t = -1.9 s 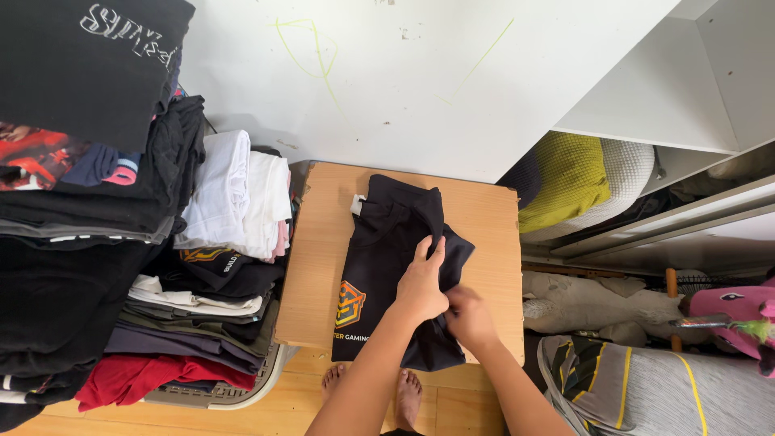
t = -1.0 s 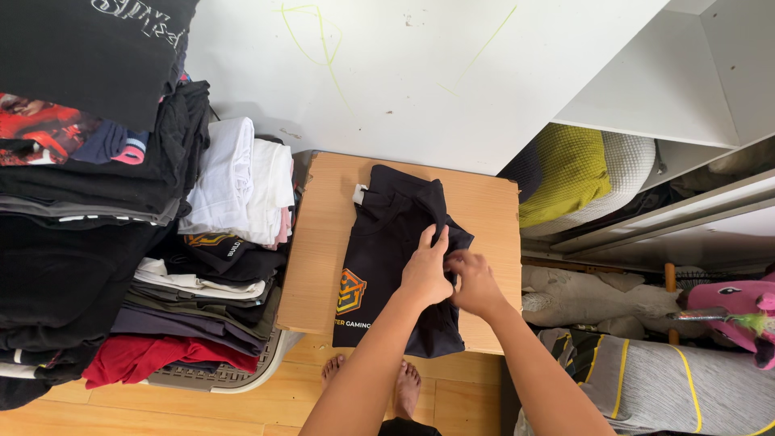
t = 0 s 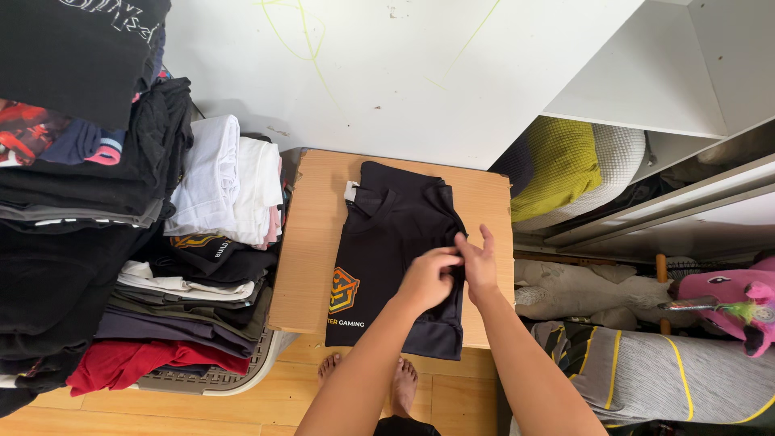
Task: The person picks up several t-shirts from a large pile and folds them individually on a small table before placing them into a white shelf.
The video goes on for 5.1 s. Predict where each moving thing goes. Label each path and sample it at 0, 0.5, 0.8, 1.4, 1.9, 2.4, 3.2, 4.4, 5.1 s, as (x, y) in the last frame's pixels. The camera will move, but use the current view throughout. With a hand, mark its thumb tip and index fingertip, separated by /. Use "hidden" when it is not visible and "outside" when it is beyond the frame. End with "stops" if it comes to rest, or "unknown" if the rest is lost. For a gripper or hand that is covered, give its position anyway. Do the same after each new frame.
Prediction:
black t-shirt with orange gaming logo: (396, 258) (397, 258) (399, 256) (404, 258) (402, 260) (410, 248) (408, 232) (409, 235) (404, 230)
left hand: (446, 276)/(456, 259) (432, 351)/(447, 272) (432, 348)/(446, 271) (385, 290)/(400, 275) (320, 328)/(359, 295) (353, 238)/(355, 261) (353, 210)/(347, 220) (356, 219)/(349, 225) (347, 226)/(343, 237)
right hand: (457, 240)/(481, 225) (443, 243)/(447, 215) (473, 224)/(484, 201) (443, 316)/(436, 269) (457, 354)/(425, 303) (469, 238)/(462, 256) (445, 257)/(462, 261) (460, 197)/(467, 202) (462, 249)/(469, 259)

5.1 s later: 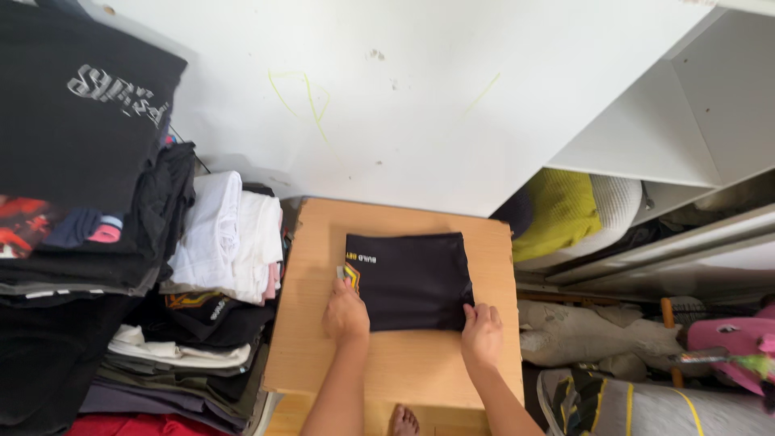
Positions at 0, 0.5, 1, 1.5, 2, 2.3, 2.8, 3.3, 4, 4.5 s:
black t-shirt with orange gaming logo: (408, 282) (405, 282) (406, 285) (410, 283) (407, 278) (408, 279) (403, 299) (400, 281) (364, 237) (361, 238)
left hand: (349, 279)/(345, 290) (353, 275)/(346, 276) (359, 257)/(350, 244) (348, 250)/(334, 247) (360, 268)/(341, 277) (357, 271)/(346, 272) (362, 284)/(341, 287) (360, 274)/(354, 262) (316, 237)/(306, 205) (359, 266)/(323, 232)
right hand: (469, 303)/(475, 313) (459, 283)/(470, 282) (441, 243)/(444, 224) (439, 231)/(446, 222) (438, 245)/(466, 248) (449, 261)/(463, 266) (432, 318)/(445, 307) (436, 298)/(427, 289) (397, 247)/(406, 223) (403, 236)/(416, 226)

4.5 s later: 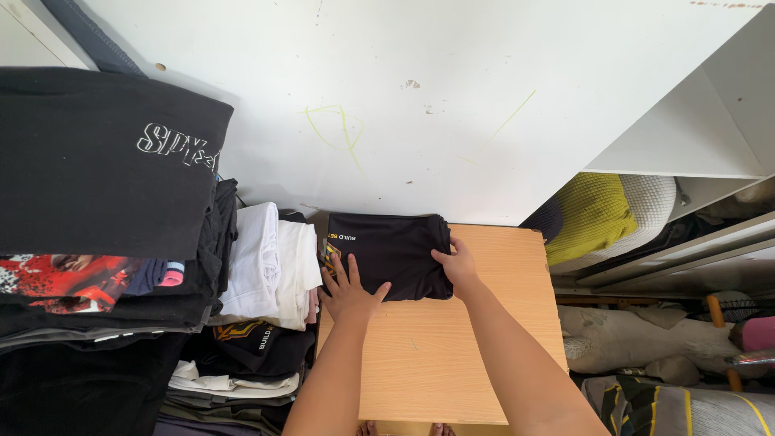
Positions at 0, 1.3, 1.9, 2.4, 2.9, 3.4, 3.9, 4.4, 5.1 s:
black t-shirt with orange gaming logo: (387, 256) (610, 316) outside outside outside outside outside outside outside
left hand: (389, 285)/(350, 253) (511, 182)/(552, 180) outside outside outside outside outside outside outside
right hand: (430, 251)/(441, 238) (685, 416)/(618, 355) outside outside outside outside outside outside outside

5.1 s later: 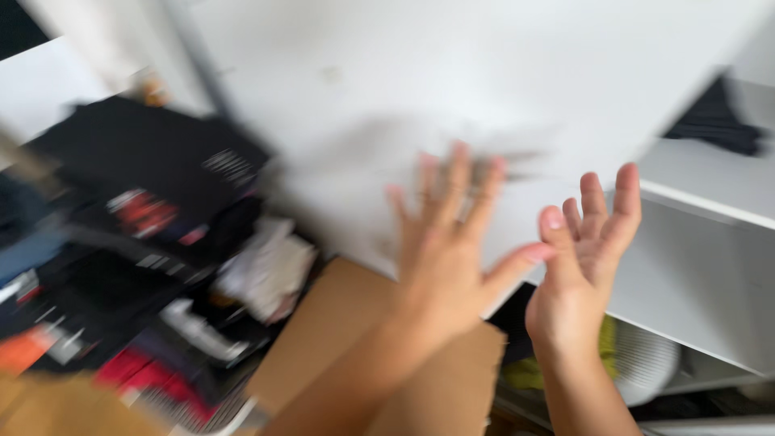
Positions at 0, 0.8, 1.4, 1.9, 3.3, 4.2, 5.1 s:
black t-shirt with white lettering: (151, 151) (97, 161) (95, 155) (100, 173) (373, 385) (360, 408) (392, 359)
left hand: (537, 256)/(492, 166) (89, 209)/(86, 184) (11, 139)/(93, 161) (57, 158)/(106, 159) (334, 401)/(317, 361) (388, 363)/(398, 345) (348, 305)/(332, 312)
right hand: (548, 204)/(629, 168) (136, 209)/(131, 187) (83, 165)/(93, 163) (100, 252)/(87, 201) outside/(434, 401) (408, 353)/(402, 333) (398, 343)/(400, 322)

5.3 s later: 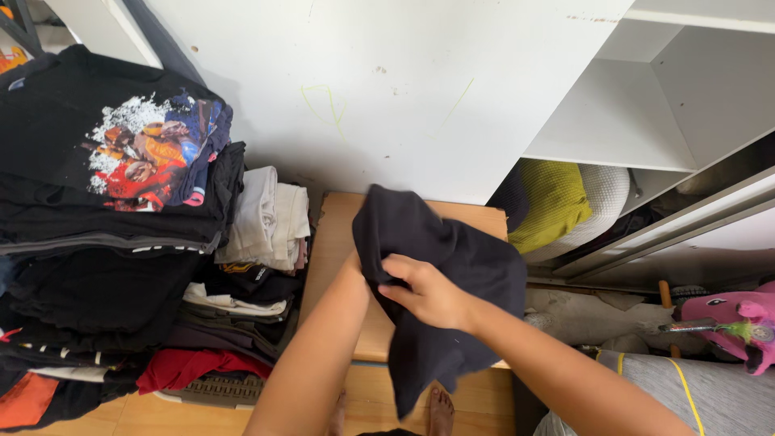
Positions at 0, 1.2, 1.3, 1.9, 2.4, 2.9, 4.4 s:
black t-shirt with white lettering: (442, 279) (383, 237) (388, 238) (397, 244) (396, 227) (411, 222) (421, 219)
left hand: (406, 216)/(410, 208) (349, 185)/(371, 179) (325, 169)/(348, 162) (252, 159)/(280, 156) (229, 182)/(252, 178) (234, 193)/(231, 168) (173, 191)/(170, 172)
right hand: (385, 285)/(384, 272) (504, 213)/(455, 211) (504, 215)/(457, 212) (552, 191)/(522, 199) (604, 183)/(609, 163) (642, 177)/(653, 167) (702, 161)/(699, 163)

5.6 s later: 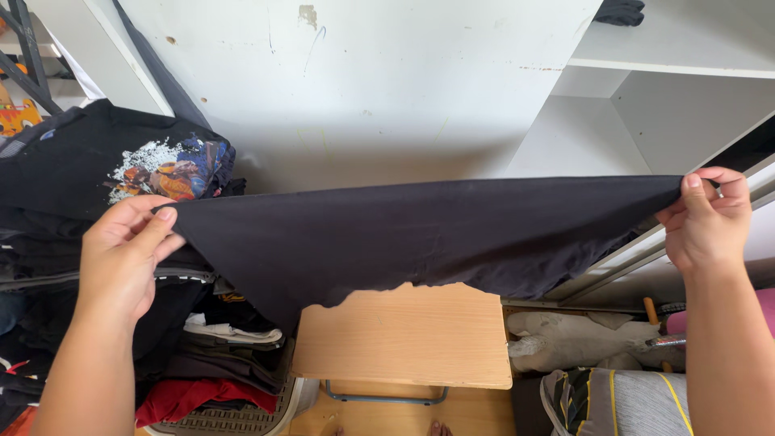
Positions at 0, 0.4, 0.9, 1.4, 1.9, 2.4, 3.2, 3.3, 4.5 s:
black t-shirt with white lettering: (418, 236) (420, 255) (444, 283) (432, 288) (460, 270) (417, 255) (406, 272) (409, 259) (405, 320)
left hand: (168, 213)/(169, 204) (236, 178)/(231, 171) (444, 194)/(447, 186) (436, 216)/(425, 183) (399, 281)/(378, 267) (320, 253)/(273, 247) (304, 222)/(303, 211) (313, 203)/(308, 189) (351, 366)/(367, 347)
right hand: (686, 180)/(701, 182) (606, 166)/(621, 164) (458, 195)/(468, 173) (451, 225)/(451, 185) (514, 190)/(520, 178) (568, 204)/(580, 199) (529, 212)/(524, 202) (524, 194)/(518, 187) (469, 310)/(478, 290)

